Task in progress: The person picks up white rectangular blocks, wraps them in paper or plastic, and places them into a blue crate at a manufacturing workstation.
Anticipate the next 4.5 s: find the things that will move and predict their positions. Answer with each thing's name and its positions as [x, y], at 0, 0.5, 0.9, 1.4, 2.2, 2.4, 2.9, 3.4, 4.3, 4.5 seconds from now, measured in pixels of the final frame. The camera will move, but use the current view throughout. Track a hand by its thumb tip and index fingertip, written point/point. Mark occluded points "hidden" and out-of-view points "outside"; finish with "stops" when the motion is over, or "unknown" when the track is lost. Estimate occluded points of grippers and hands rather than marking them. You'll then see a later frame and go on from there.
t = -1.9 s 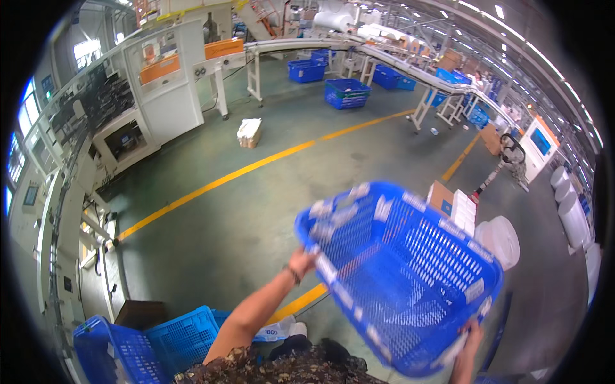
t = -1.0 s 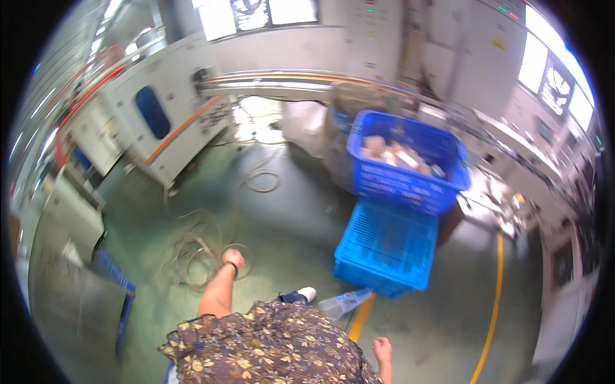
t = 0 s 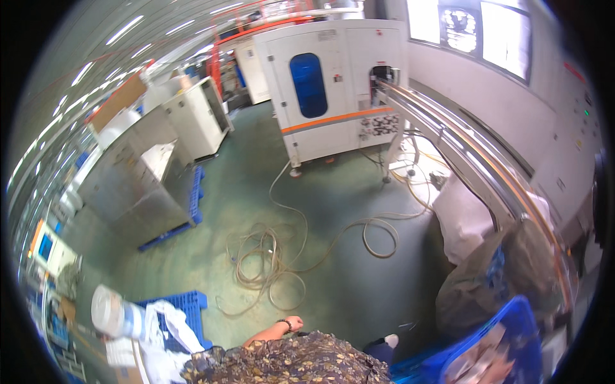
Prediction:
white tissue block: hidden hidden [513, 330] [513, 257] [535, 261] [533, 259] [526, 252] [529, 252] [535, 234] [538, 238]
left hand: [303, 326]/[303, 325] [350, 293]/[348, 293] [472, 252]/[473, 254] [524, 240]/[523, 250] [542, 249]/[541, 249] [539, 248]/[537, 251] [533, 241]/[528, 247] [534, 241]/[532, 248] [536, 228]/[536, 232] [539, 232]/[538, 244]
right hand: [502, 351]/[512, 348] [457, 359]/[468, 357] [521, 335]/[512, 330] [517, 270]/[527, 253] [543, 258]/[548, 259] [543, 254]/[547, 258] [532, 247]/[538, 254] [541, 244]/[546, 245] [531, 225]/[535, 230] [534, 218]/[538, 223]

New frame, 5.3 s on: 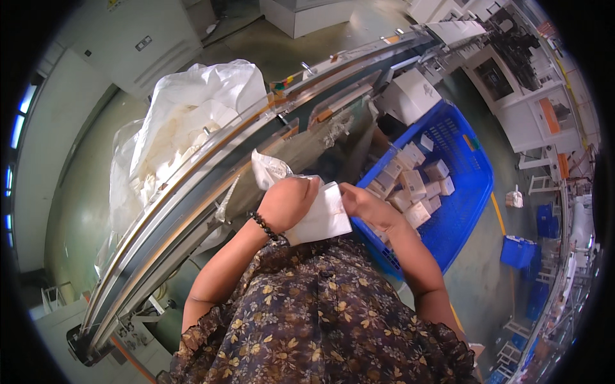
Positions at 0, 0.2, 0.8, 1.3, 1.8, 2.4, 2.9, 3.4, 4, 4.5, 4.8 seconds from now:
white tissue block: [321, 213] [357, 191] [369, 187] [418, 103] [423, 83] stops
white tissue block: hidden hidden hidden hidden [417, 212] [409, 182] [260, 201] [239, 219] [262, 221] [260, 211] [278, 233]
clear printed plastic wrapper: [272, 171] [292, 182] [279, 221] [282, 214] [282, 214] [282, 214] hidden hidden hidden hidden hidden
left hand: [319, 178]/[302, 194] [303, 171]/[298, 184] [270, 230]/[263, 229] [289, 228]/[286, 223] [285, 245]/[282, 241] [340, 206]/[341, 202] [236, 192]/[254, 179] [227, 208]/[231, 206] [242, 209]/[248, 201] [249, 204]/[252, 190] [281, 203]/[286, 192]
right hand: [344, 193]/[328, 195] [369, 195]/[368, 179] [390, 187]/[380, 179] [438, 117]/[420, 105] [449, 104]/[442, 116] [409, 190]/[406, 183] [271, 190]/[267, 159] [240, 208]/[242, 192] [257, 207]/[256, 201] [260, 239]/[267, 223] [295, 238]/[302, 211]

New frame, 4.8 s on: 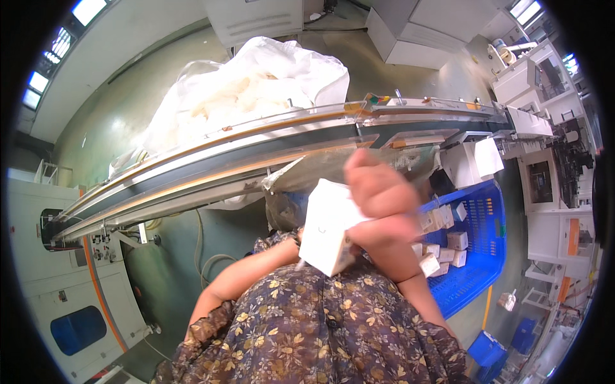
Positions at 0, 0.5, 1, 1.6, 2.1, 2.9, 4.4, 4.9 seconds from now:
white tissue block: [488, 156] [488, 156] [488, 156] [488, 156] [488, 156] [488, 156] [468, 145] [295, 154]
white tissue block: [331, 226] [333, 207] [346, 242] [384, 210] [397, 222] [369, 204] [241, 140] [238, 160]
clear printed plastic wrapper: hidden [315, 235] [354, 202] [326, 165] [347, 201] hidden hidden hidden
left hand: [333, 200]/[340, 193] [309, 161]/[324, 189] [349, 194]/[340, 220] [315, 159]/[324, 169] [344, 188]/[349, 185] [334, 171]/[354, 192] [222, 149]/[223, 146] [226, 165]/[226, 163]
right hand: [386, 235]/[388, 216] [362, 196]/[352, 185] [351, 183]/[349, 196] [382, 235]/[412, 208] [402, 247]/[407, 250] [394, 202]/[383, 201] [477, 159]/[490, 144] [297, 147]/[305, 153]

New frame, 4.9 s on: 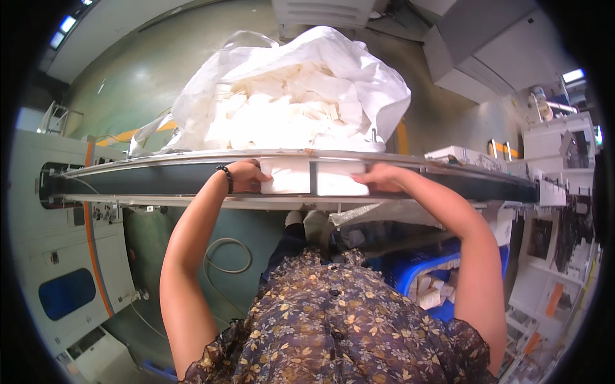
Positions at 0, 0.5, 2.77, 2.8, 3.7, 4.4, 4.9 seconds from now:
white tissue block: [341, 179] [415, 176] hidden hidden hidden hidden hidden
white tissue block: [285, 176] [341, 172] hidden hidden hidden hidden hidden
white tissue block: hidden hidden [402, 256] [401, 256] [359, 229] [366, 296] [324, 281]
left hand: [270, 177]/[267, 172] [236, 160]/[239, 154] [381, 260]/[377, 211] [380, 257]/[375, 211] [340, 215]/[336, 192] [356, 217]/[379, 228] [309, 246]/[307, 256]
right hand: [349, 177]/[351, 180] [498, 230]/[495, 223] [390, 264]/[418, 226] [391, 262]/[416, 227] [368, 295]/[362, 294] [397, 289]/[399, 265] [342, 247]/[327, 232]

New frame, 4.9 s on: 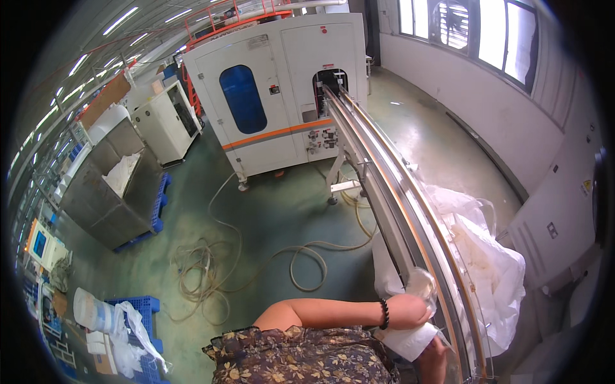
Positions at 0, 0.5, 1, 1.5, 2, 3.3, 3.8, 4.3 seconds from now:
white tissue block: [409, 339] [481, 357] hidden hidden hidden hidden hidden hidden
white tissue block: hidden hidden hidden hidden outside [427, 364] [418, 346] [439, 342]
clear printed plastic wrapper: [421, 287] [427, 331] [392, 364] [392, 366] [392, 366] hidden hidden hidden
clear printed plastic wrapper: hidden hidden hidden hidden hidden [427, 364] [414, 351] [413, 356]
left hand: [433, 316]/[414, 323] [415, 334]/[422, 331] [392, 354]/[396, 350] [371, 355]/[373, 353] [382, 366]/[385, 364] [435, 350]/[436, 351] [431, 335]/[436, 325] [456, 343]/[455, 342]
right hand: [429, 342]/[427, 331] [472, 378]/[472, 365] unknown

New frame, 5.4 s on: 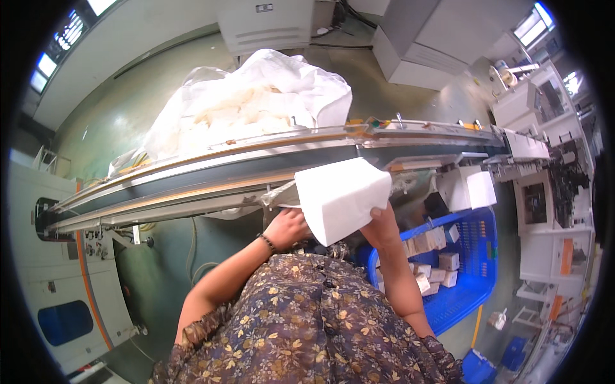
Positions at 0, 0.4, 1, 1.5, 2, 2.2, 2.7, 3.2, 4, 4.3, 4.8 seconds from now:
white tissue block: [480, 189] [480, 189] [480, 189] [480, 189] [480, 189] [480, 189] [485, 205] [298, 145] hidden hidden hidden
white tissue block: [341, 199] [350, 215] [313, 190] [317, 205] [338, 193] [337, 194] [328, 191] [229, 164] [344, 153] hidden hidden
left hand: [299, 226]/[304, 217] [289, 191]/[324, 177] [291, 192]/[314, 195] [298, 199]/[316, 183] [336, 185]/[326, 171] [333, 186]/[322, 173] [316, 184]/[312, 175] [211, 160]/[216, 156] [218, 169]/[197, 160] [238, 175]/[203, 162] [241, 175]/[206, 159]
right hand: [368, 209]/[357, 183] [370, 234]/[373, 194] [377, 181]/[338, 185] [386, 205]/[350, 195] [489, 201]/[497, 209] [496, 193]/[492, 209] [488, 208]/[485, 207] [326, 146]/[318, 141] [427, 165]/[436, 156] [410, 165]/[428, 150] [389, 143]/[404, 121]

